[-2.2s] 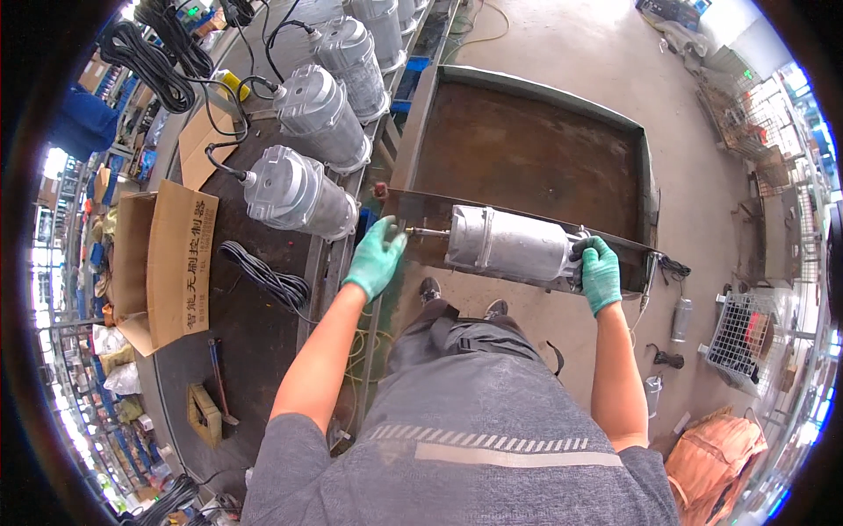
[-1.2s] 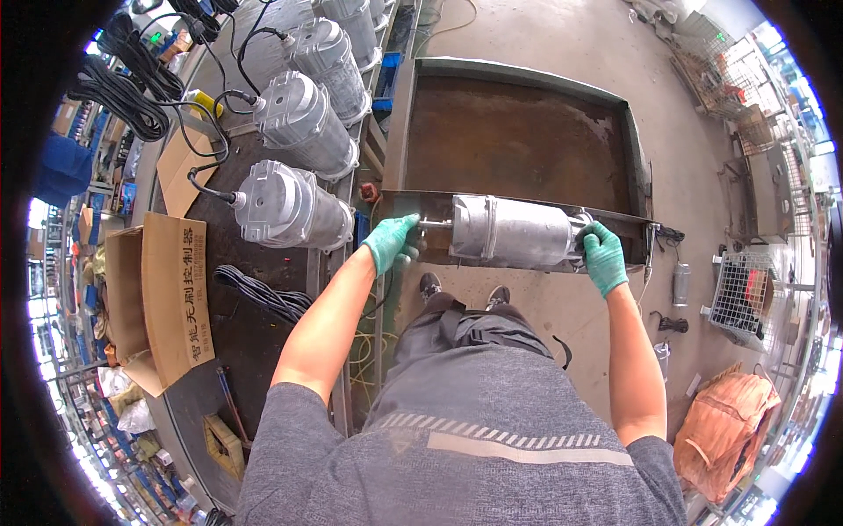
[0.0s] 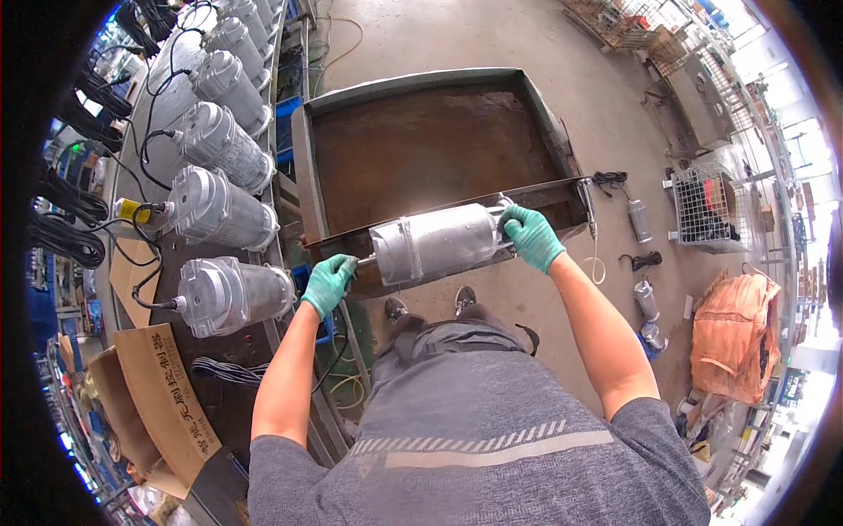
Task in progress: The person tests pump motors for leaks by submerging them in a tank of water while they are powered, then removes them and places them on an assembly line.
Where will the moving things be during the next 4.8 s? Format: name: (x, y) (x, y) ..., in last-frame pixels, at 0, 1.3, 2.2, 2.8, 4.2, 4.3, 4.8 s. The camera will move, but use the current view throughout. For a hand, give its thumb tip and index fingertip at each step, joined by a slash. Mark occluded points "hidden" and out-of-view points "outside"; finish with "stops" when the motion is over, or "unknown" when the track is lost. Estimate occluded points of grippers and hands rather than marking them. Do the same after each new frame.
slim metal socket wrench: (361, 262) (362, 262) (331, 253) hidden hidden hidden hidden
metal T-handle wrench: hidden hidden hidden (500, 219) (511, 210) (515, 208) (518, 214)
left hand: (356, 262)/(356, 263) (357, 259)/(355, 250) (311, 248)/(321, 264) (393, 267)/(369, 242) (385, 266)/(364, 234) stops
right hand: (507, 226)/(500, 229) (515, 223)/(506, 227) (515, 224)/(504, 226) (519, 238)/(512, 229) (510, 237)/(505, 230) (510, 232)/(508, 225) (512, 231)/(527, 221)

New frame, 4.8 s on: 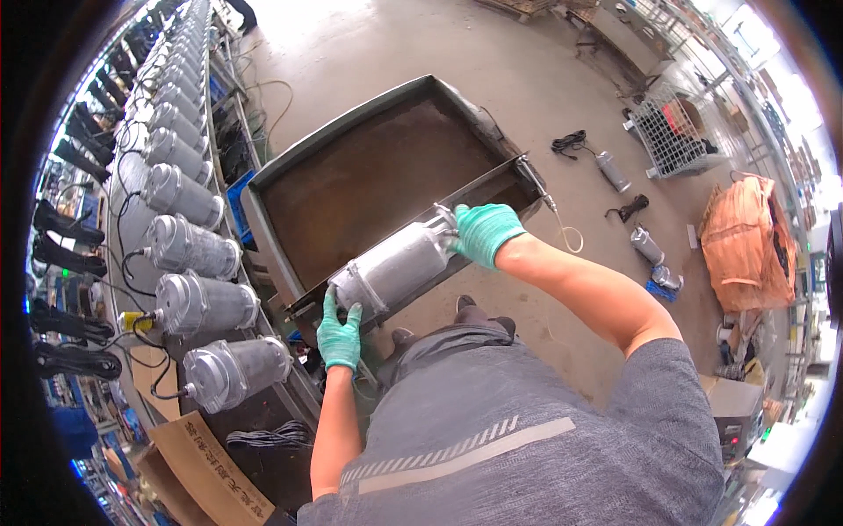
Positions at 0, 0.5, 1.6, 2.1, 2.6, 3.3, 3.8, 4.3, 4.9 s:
silver pump motor: (393, 270) (393, 271) (397, 272) (394, 273) (403, 267) (408, 258) (399, 259) (391, 449) outside
coiled black power cable: (267, 437) (267, 437) (267, 437) (267, 437) (267, 437) (274, 441) outside hidden hidden
metal T-handle wrench: (447, 221) (441, 220) (492, 186) (527, 179) (522, 172) hidden hidden hidden hidden
left hand: (358, 308)/(329, 285) (357, 310)/(329, 287) (357, 311)/(329, 288) (355, 315)/(326, 291) (287, 406)/(283, 414) (287, 426)/(290, 442) outside unknown
right hand: (450, 239)/(465, 222) (457, 241)/(453, 230) (508, 186)/(509, 181) (533, 189)/(536, 190) (496, 192)/(502, 194) (449, 201)/(445, 209) (442, 205)/(435, 212) (415, 403)/(423, 407) outside

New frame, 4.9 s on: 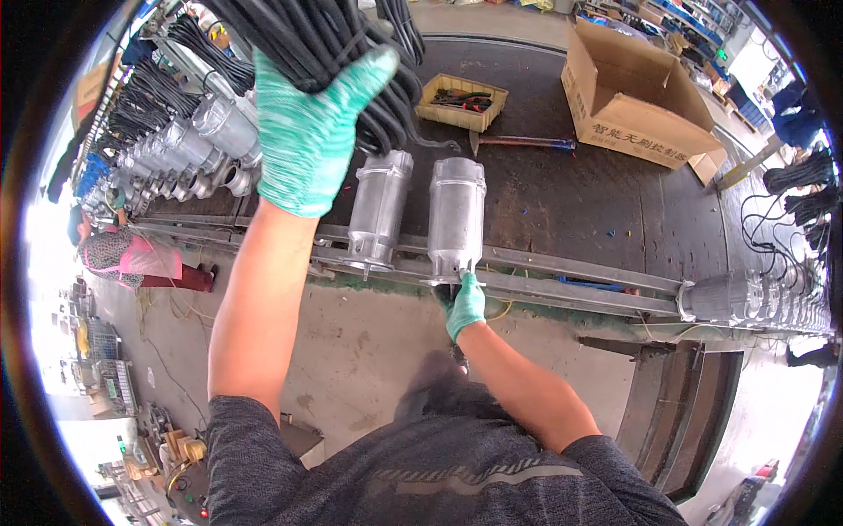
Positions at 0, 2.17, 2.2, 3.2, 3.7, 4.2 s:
coiled black power cable: (323, 59) outside outside outside outside outside
left hand: (390, 64)/(338, 11) (440, 3)/(452, 12) (440, 5)/(457, 13) (426, 22)/(386, 27) (520, 141)/(515, 133) (753, 187)/(743, 155)
right hand: (461, 269)/(454, 266) (601, 374)/(593, 374) (601, 374)/(592, 374) (559, 457)/(550, 458) (549, 464)/(538, 464) (558, 479)/(552, 475)

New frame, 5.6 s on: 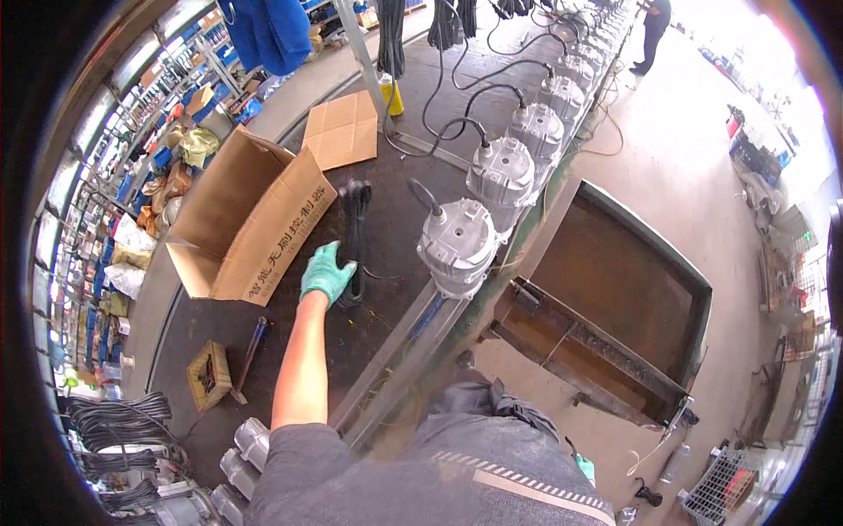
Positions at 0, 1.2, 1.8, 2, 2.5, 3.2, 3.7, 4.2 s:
silver pump motor: (458, 246) (522, 337) (585, 360) (582, 357) (587, 359) (571, 352) (567, 349) (572, 354)
metal T-handle wrench: hidden (680, 415) (680, 415) (680, 415) (680, 415) (680, 415) (676, 415) (662, 394)
left hand: (352, 257)/(338, 245) (484, 252)/(489, 300) (545, 306)/(537, 318) (528, 314)/(517, 323) (535, 370)/(526, 369) (555, 343)/(555, 309) (551, 342)/(563, 307) (555, 341)/(567, 307)
right hand: (573, 456)/(569, 461) (592, 359)/(573, 356) (644, 383)/(636, 390) (641, 377)/(635, 385) (640, 379)/(636, 388) (654, 428)/(663, 431) (661, 422)/(664, 424) (655, 400)/(660, 390)

